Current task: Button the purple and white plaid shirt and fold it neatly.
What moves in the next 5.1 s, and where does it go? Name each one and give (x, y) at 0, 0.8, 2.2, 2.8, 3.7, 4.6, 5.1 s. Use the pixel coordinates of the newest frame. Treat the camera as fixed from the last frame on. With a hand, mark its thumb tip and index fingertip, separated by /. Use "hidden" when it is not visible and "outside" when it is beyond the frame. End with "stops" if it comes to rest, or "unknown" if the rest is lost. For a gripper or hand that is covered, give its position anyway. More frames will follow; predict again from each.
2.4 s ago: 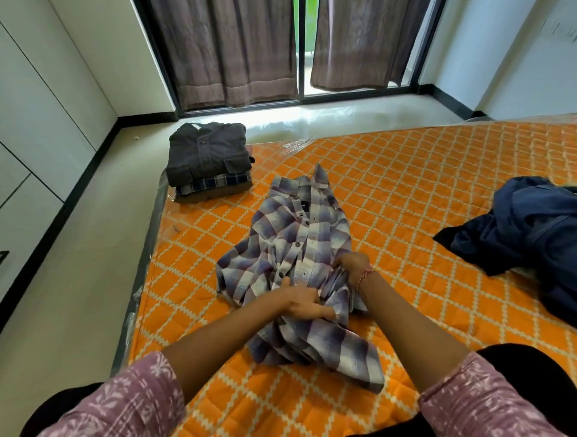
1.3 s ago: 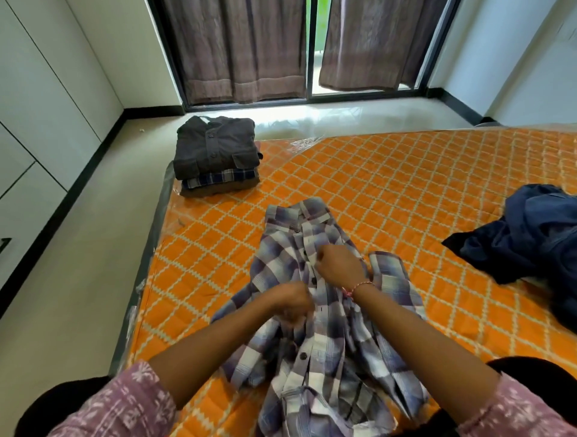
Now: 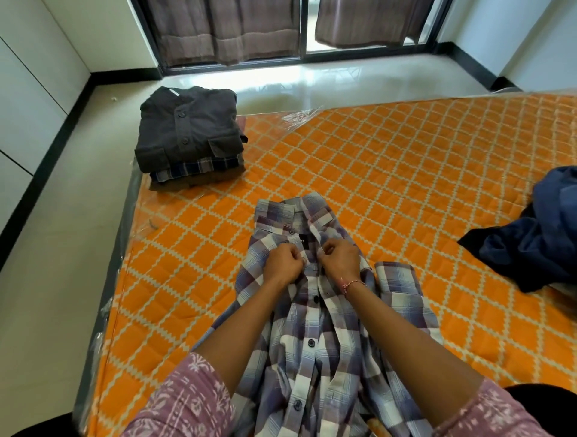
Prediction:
purple and white plaid shirt: (314, 324) (321, 354) (322, 357) (321, 360) (318, 356) (318, 354) (322, 349)
left hand: (299, 258)/(299, 263) (313, 262)/(307, 273) (310, 261)/(313, 267) (312, 257)/(314, 262) (317, 249)/(320, 262) (315, 245)/(322, 259) (314, 245)/(317, 255)
right hand: (322, 251)/(321, 259) (323, 265)/(328, 287) (336, 264)/(328, 278) (327, 263)/(324, 269) (321, 255)/(323, 263) (331, 248)/(327, 255) (326, 245)/(328, 255)

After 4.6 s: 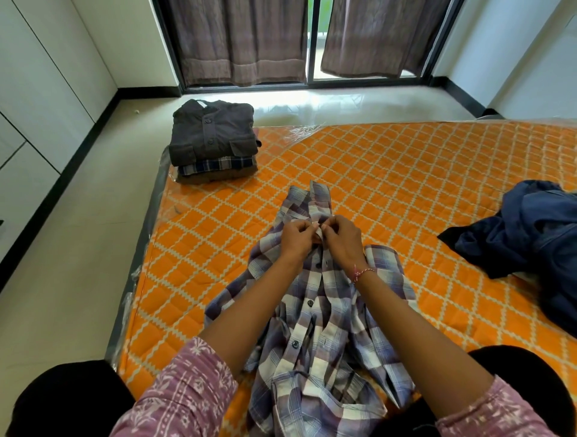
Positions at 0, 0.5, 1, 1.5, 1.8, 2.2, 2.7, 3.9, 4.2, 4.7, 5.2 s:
purple and white plaid shirt: (314, 311) (317, 306) (312, 313) (314, 314) (314, 313) (315, 313) (315, 317) stops
left hand: (314, 224)/(319, 235) (313, 224)/(315, 231) (307, 265)/(312, 267) (302, 271)/(305, 274) (306, 271)/(310, 273) (312, 261)/(315, 262) (317, 254)/(321, 252) (317, 261)/(313, 258) (314, 258)/(315, 259) (318, 249)/(324, 255) (318, 257)/(317, 268)
right hand: (327, 225)/(323, 230) (323, 224)/(324, 229) (325, 257)/(324, 258) (330, 273)/(332, 277) (330, 269)/(333, 272) (330, 260)/(331, 266) (326, 253)/(327, 263) (322, 261)/(323, 264) (326, 260)/(324, 264) (328, 251)/(325, 257) (333, 241)/(331, 246)

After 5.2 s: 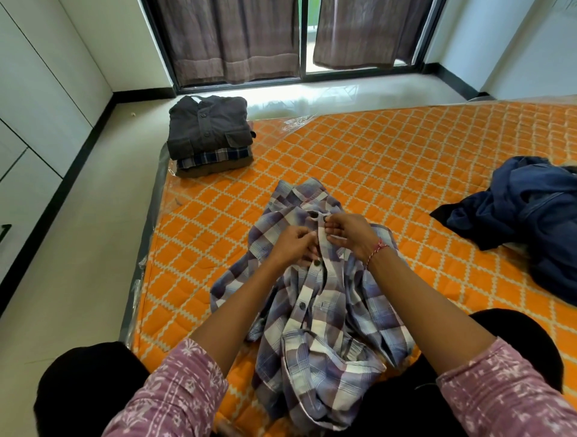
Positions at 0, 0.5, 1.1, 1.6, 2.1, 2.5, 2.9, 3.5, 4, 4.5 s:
left hand: (313, 235)/(313, 245) (309, 277)/(310, 285) (318, 255)/(316, 262) (319, 252)/(316, 260) (321, 253)/(321, 261) (324, 252)/(325, 260) (321, 254)/(325, 260) (322, 240)/(323, 252) (324, 247)/(327, 252) (323, 242)/(327, 254)
right hand: (327, 219)/(325, 223) (327, 273)/(333, 276) (336, 258)/(347, 265) (330, 256)/(334, 262) (328, 255)/(326, 258) (332, 253)/(329, 254) (337, 255)/(329, 261) (324, 243)/(328, 251) (326, 249)/(331, 257) (326, 244)/(331, 252)

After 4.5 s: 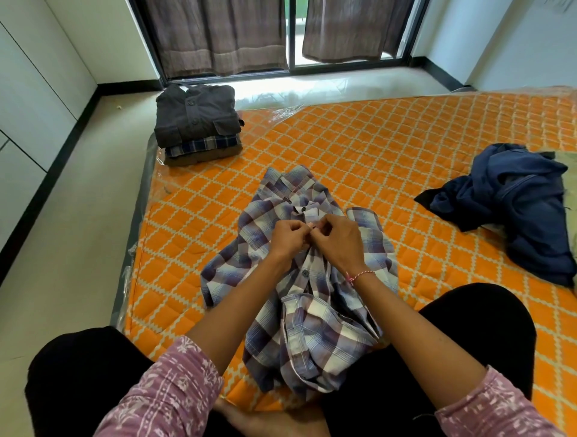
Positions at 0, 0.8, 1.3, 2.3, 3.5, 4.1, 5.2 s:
left hand: (311, 223)/(315, 234) (311, 238)/(311, 242) (297, 264)/(317, 260) (306, 264)/(305, 265) (309, 255)/(309, 262) (312, 245)/(312, 249) (312, 204)/(317, 209)
right hand: (313, 224)/(318, 232) (328, 207)/(326, 211) (317, 267)/(329, 269) (331, 275)/(334, 266) (323, 259)/(319, 260) (316, 249)/(315, 252) (319, 197)/(322, 203)

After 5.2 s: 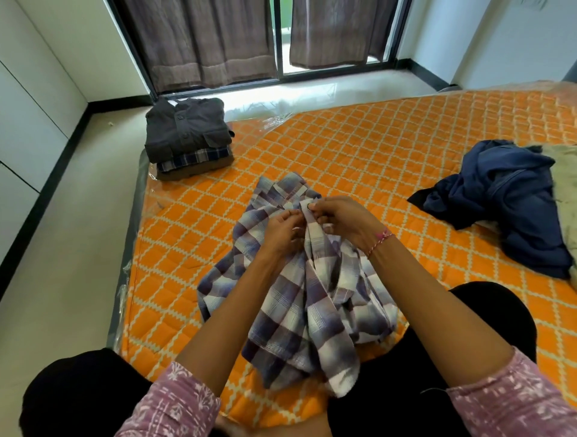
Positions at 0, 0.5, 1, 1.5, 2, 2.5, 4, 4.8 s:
left hand: (305, 212)/(310, 217) (311, 250)/(312, 252) (299, 256)/(298, 251) (304, 251)/(304, 253) (299, 252)/(302, 253) (301, 248)/(304, 249) (309, 237)/(310, 235) (312, 255)/(313, 256)
right hand: (311, 205)/(315, 210) (306, 233)/(317, 234) (314, 256)/(314, 256) (308, 249)/(308, 252) (309, 255)/(310, 255) (313, 252)/(306, 252) (321, 244)/(320, 250) (320, 228)/(326, 234)

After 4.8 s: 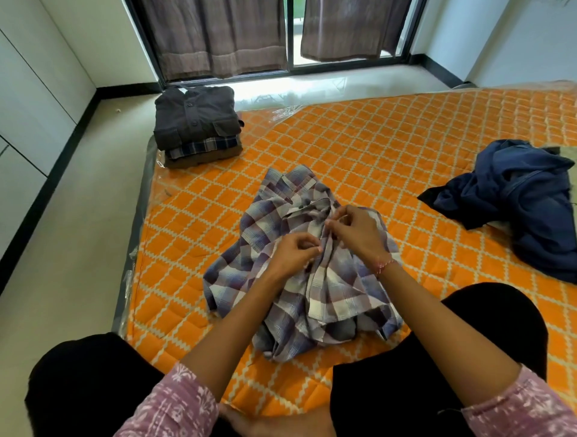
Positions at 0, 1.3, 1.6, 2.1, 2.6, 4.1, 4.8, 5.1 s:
left hand: (320, 249)/(320, 250) (318, 257)/(325, 252) (331, 254)/(332, 253) (331, 248)/(327, 252) (331, 248)/(328, 252) (330, 256)/(327, 268) (333, 256)/(334, 256) (323, 264)/(324, 267)
right hand: (330, 222)/(336, 228) (348, 252)/(350, 260) (333, 251)/(333, 258) (337, 252)/(335, 260) (342, 254)/(334, 252) (339, 262)/(338, 265) (335, 254)/(334, 257) (351, 270)/(351, 276)

